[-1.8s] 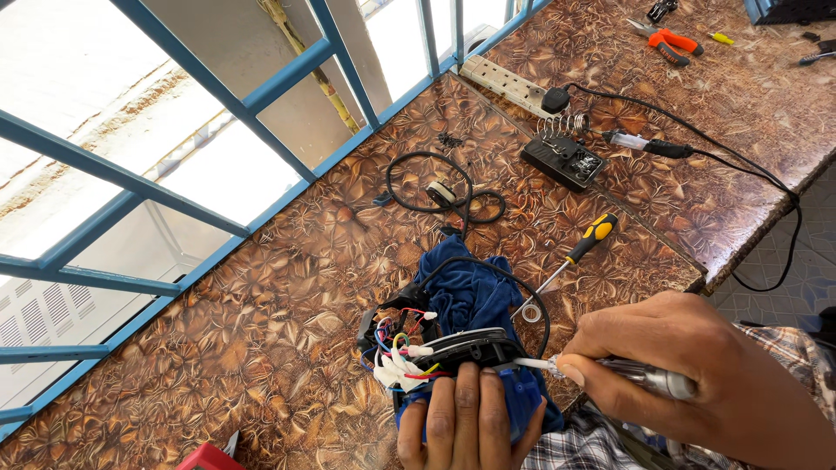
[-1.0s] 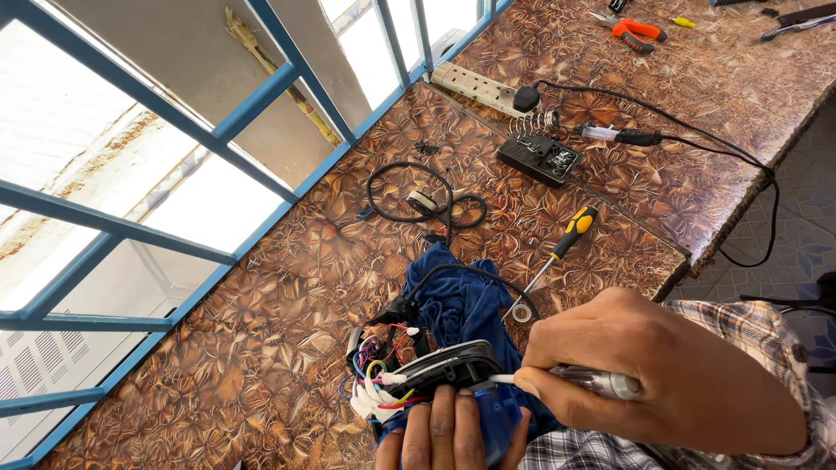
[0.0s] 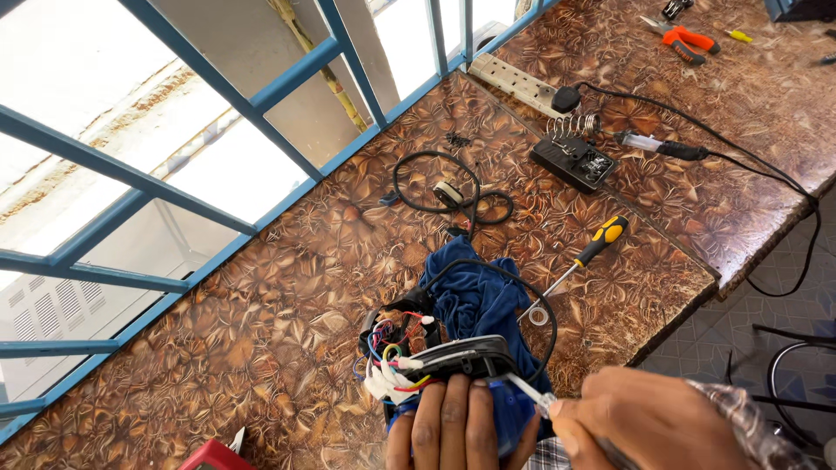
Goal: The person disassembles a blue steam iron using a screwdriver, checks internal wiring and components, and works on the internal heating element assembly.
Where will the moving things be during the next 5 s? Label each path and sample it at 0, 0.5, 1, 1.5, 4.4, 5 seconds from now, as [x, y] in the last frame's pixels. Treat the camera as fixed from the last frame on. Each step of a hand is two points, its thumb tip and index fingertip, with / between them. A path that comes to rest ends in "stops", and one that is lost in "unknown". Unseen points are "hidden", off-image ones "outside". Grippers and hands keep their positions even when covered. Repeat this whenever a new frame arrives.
clear-handled tester screwdriver: [559, 413] [575, 389] [571, 384] [555, 427] hidden outside
left hand: [539, 411]/[479, 387] [534, 410]/[475, 393] [542, 411]/[480, 390] [521, 432]/[494, 389] unknown
right hand: [556, 422]/[564, 430] [523, 384]/[578, 413] [516, 384]/[566, 408] [506, 398]/[555, 418] unknown

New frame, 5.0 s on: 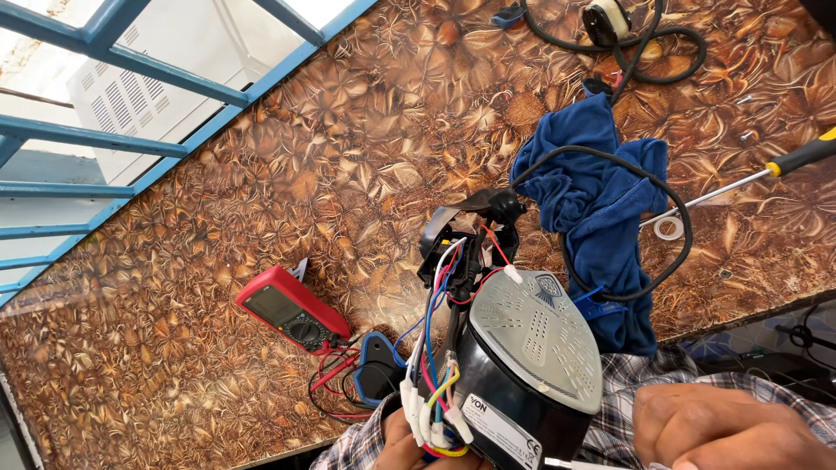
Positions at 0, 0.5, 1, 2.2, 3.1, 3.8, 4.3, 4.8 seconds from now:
blue and black steam iron: hidden [495, 372] [498, 371] [556, 414] [496, 343] [497, 338] [499, 348] [505, 358]
clear-handled tester screwdriver: [607, 467] outside outside outside [598, 430] [607, 445] [601, 433] [595, 464]
right hand: outside outside outside outside outside/[573, 464] outside outside/[586, 465] outside

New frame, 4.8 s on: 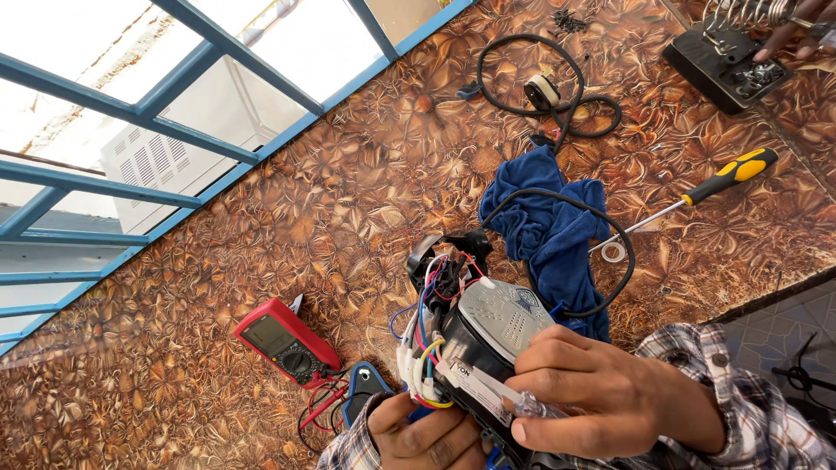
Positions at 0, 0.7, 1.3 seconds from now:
clear-handled tester screwdriver: [529, 406] [516, 368] [520, 322]
left hand: [467, 431]/[481, 438] [479, 424]/[481, 437] [447, 433]/[471, 434]
right hand: [542, 434]/[522, 430] [524, 406]/[516, 395] [510, 346]/[518, 337]

